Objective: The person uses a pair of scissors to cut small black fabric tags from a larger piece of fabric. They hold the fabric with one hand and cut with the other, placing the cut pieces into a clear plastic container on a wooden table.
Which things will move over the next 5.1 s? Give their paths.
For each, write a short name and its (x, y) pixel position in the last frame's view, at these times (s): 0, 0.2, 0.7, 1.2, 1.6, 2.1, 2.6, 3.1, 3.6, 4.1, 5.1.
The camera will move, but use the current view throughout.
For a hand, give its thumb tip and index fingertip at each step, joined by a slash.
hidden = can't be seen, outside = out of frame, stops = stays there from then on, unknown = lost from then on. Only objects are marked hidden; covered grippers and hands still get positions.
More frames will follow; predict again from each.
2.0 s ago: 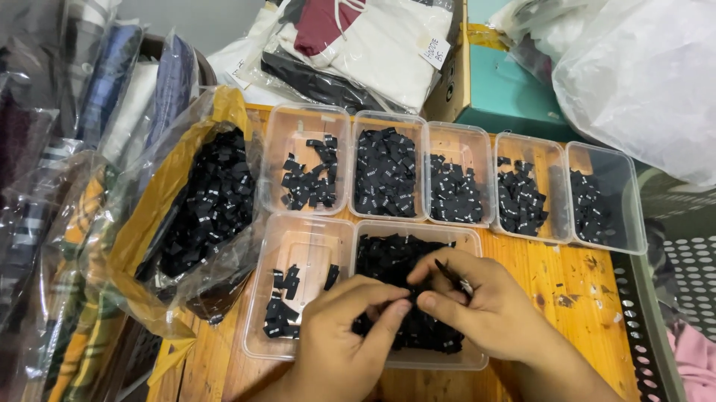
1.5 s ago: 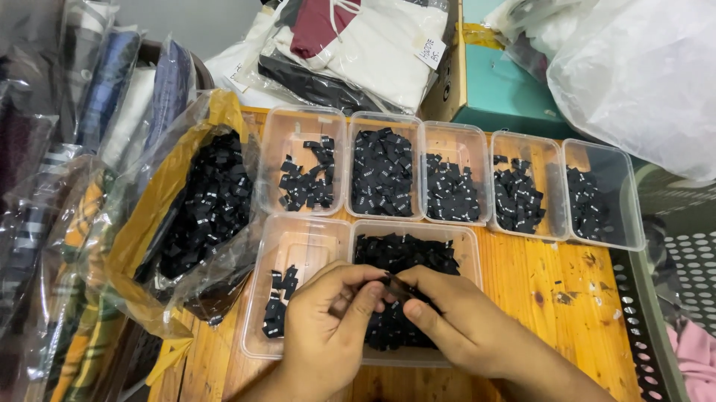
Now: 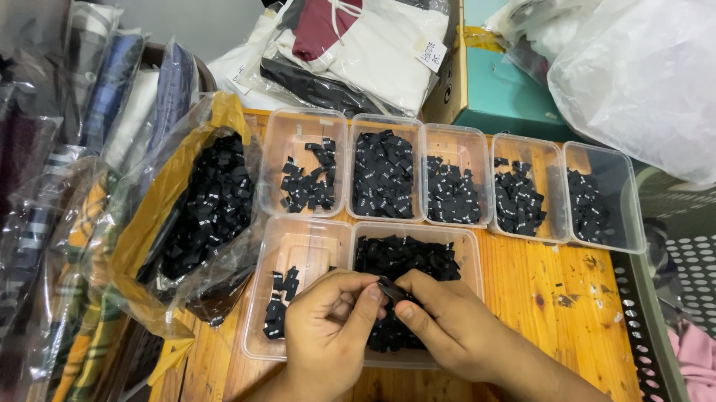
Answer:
black thread snips: (405, 296) (404, 296) (405, 296) (405, 295) (404, 295) (405, 293) (417, 284) (410, 292) (410, 293) (421, 274) (452, 285)
small black fabric tag: (384, 287) (383, 287) (385, 287) (384, 286) (385, 286) (386, 287) (386, 279) (392, 288) (394, 289) (398, 281) hidden
left hand: (376, 288)/(380, 284) (376, 289)/(381, 284) (375, 288)/(379, 284) (376, 290)/(380, 286) (377, 290)/(381, 286) (377, 290)/(382, 285) (376, 286)/(384, 272) (385, 292)/(387, 285) (386, 292)/(388, 288) (390, 297)/(386, 269) (390, 316)/(404, 306)
right hand: (401, 308)/(397, 310) (401, 308)/(396, 308) (402, 308)/(401, 310) (400, 307)/(401, 312) (401, 306)/(407, 313) (407, 303)/(406, 311) (420, 292)/(415, 311) (414, 303)/(408, 310) (412, 302)/(407, 309) (425, 284)/(418, 298) (425, 297)/(439, 294)

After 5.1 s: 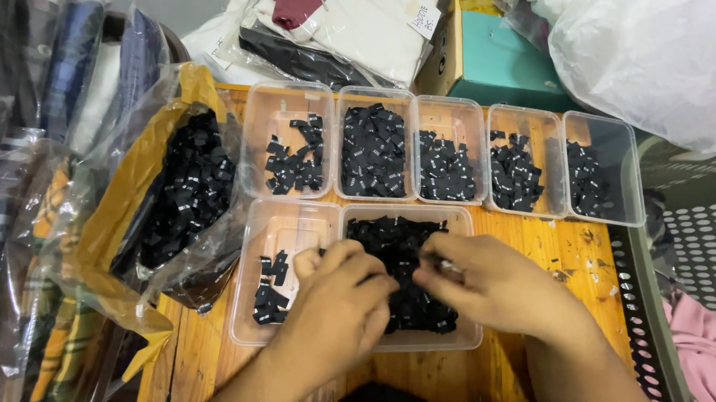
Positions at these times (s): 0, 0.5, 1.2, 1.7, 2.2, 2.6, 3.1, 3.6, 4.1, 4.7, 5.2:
black thread snips: (445, 266) (391, 291) (461, 253) (452, 259) (475, 235) (462, 254) (475, 255) (464, 258) (446, 267) (462, 239) (448, 262)
small black fabric tag: hidden hidden (399, 275) (394, 281) (384, 291) (391, 287) (383, 271) (372, 290) (393, 289) (410, 266) (390, 276)
left hand: (381, 300)/(395, 289) (306, 259)/(311, 247) (391, 288)/(394, 266) (392, 289)/(388, 277) (379, 287)/(379, 284) (384, 292)/(385, 275) (385, 286)/(378, 278) (380, 295)/(363, 295) (398, 305)/(382, 269) (359, 282)/(383, 265) (387, 289)/(384, 276)
right hand: (417, 278)/(431, 275) (411, 315)/(412, 289) (408, 273)/(448, 273) (399, 278)/(439, 278) (423, 274)/(461, 259) (409, 289)/(453, 274) (403, 280)/(452, 278) (414, 273)/(444, 277) (405, 291)/(404, 289) (420, 260)/(419, 260) (399, 276)/(401, 277)

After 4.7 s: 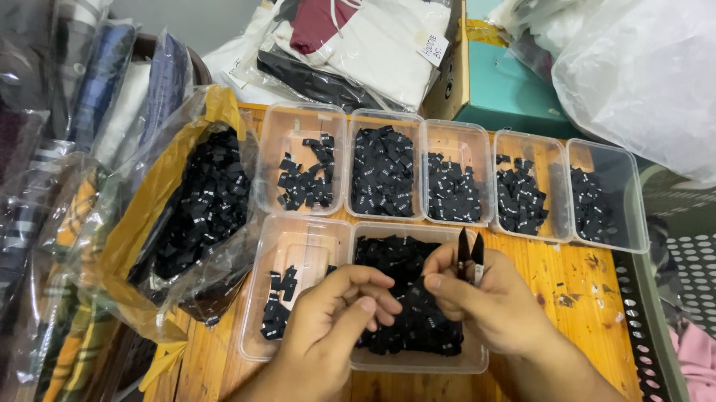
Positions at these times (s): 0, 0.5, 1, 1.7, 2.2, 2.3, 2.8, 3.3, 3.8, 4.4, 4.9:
black thread snips: (470, 261) (456, 283) (408, 287) (399, 291) (398, 290) (398, 292) stops
small black fabric tag: (418, 286) (399, 295) (378, 282) (379, 286) (380, 288) (379, 288) (381, 293) stops
left hand: (370, 300)/(393, 285) (397, 308)/(394, 295) (370, 292)/(375, 283) (371, 290)/(378, 286) (371, 290)/(375, 286) (372, 290)/(376, 286) (372, 293)/(374, 290) (370, 293)/(375, 294) stops
right hand: (428, 280)/(427, 281) (407, 296)/(409, 296) (416, 304)/(392, 287) (406, 304)/(396, 308) (406, 303)/(399, 307) (405, 305)/(397, 309) (402, 307)/(395, 306) stops

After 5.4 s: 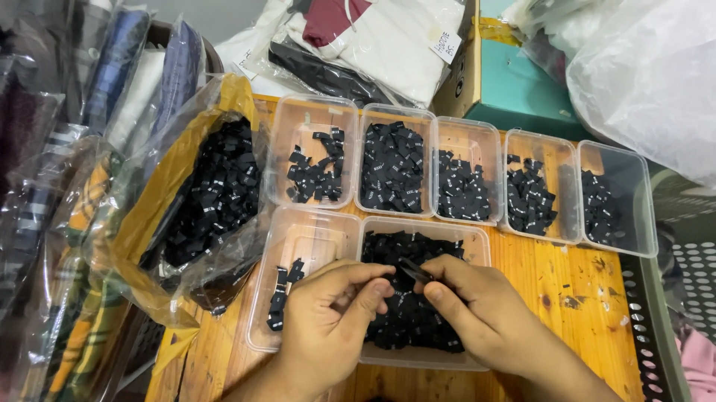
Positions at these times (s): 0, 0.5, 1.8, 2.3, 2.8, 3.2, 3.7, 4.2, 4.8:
black thread snips: (422, 274) (445, 286) (493, 272) (459, 291) (481, 299) (477, 359) (496, 313) (478, 307) (482, 305)
left hand: (381, 283)/(391, 272) (393, 294)/(389, 247) (371, 287)/(372, 272) (377, 288)/(380, 277) (388, 294)/(396, 287) (424, 319)/(425, 282) (411, 309)/(411, 278) (429, 330)/(423, 284) (426, 328)/(427, 288)
right hand: (430, 289)/(419, 294) (414, 297)/(409, 278) (479, 277)/(468, 255) (460, 302)/(458, 270) (464, 278)/(460, 270) (449, 312)/(439, 299) (457, 308)/(445, 290) (434, 302)/(435, 303) (439, 301)/(440, 303)

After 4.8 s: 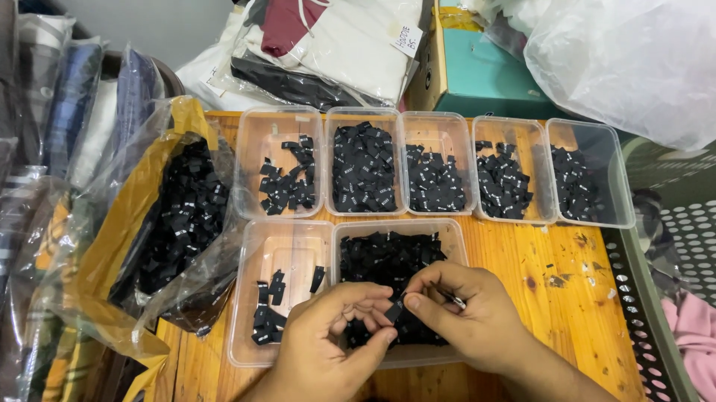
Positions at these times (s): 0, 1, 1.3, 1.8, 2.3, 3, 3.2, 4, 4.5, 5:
black thread snips: (452, 299) (457, 267) (426, 282) (467, 269) (445, 300) (447, 290) (443, 285) (430, 308) (436, 309) (442, 303)
small black fabric tag: hidden hidden hidden (432, 257) (400, 299) (400, 300) (401, 302) (385, 317) (384, 314) (378, 317)
left hand: (392, 329)/(389, 290) (344, 295)/(350, 290) (345, 298)/(349, 290) (348, 300)/(354, 291) (391, 323)/(388, 297) (370, 310)/(392, 299) (377, 312)/(395, 298) (374, 313)/(382, 294) (397, 333)/(384, 278) (383, 325)/(387, 292)
right hand: (409, 299)/(411, 301) (462, 265)/(444, 249) (450, 281)/(423, 253) (440, 268)/(434, 261) (405, 311)/(398, 313) (407, 307)/(410, 319) (407, 306)/(422, 321) (392, 333)/(401, 331) (392, 332)/(404, 332) (402, 323)/(399, 311)

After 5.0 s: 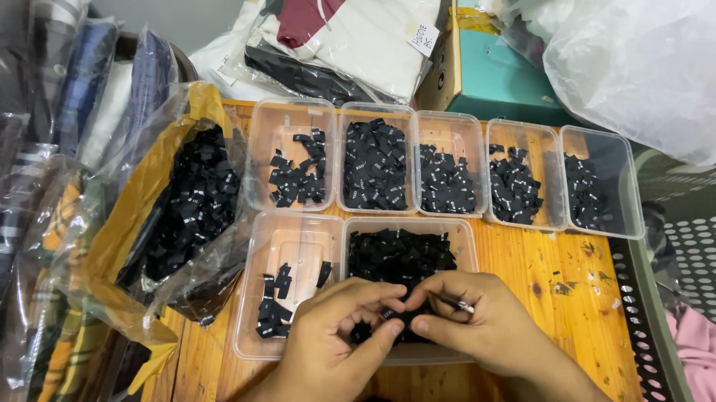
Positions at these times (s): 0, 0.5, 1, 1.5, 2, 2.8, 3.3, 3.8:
black thread snips: (454, 303) (449, 308) (449, 311) (450, 310) (446, 314) (424, 309) (410, 305) (408, 311)
small black fabric tag: (390, 314) (387, 309) (394, 304) (395, 309) (397, 309) (391, 299) (379, 295) (377, 303)
left hand: (398, 322)/(403, 289) (394, 317)/(397, 290) (385, 307)/(385, 293) (398, 318)/(397, 293) (391, 313)/(391, 289) (384, 304)/(383, 283) (373, 301)/(375, 298) (373, 304)/(375, 301)
right hand: (413, 321)/(410, 309) (404, 318)/(403, 315) (406, 317)/(403, 308) (406, 314)/(409, 314) (401, 321)/(404, 314) (456, 292)/(410, 294) (423, 319)/(397, 303) (412, 328)/(395, 305)

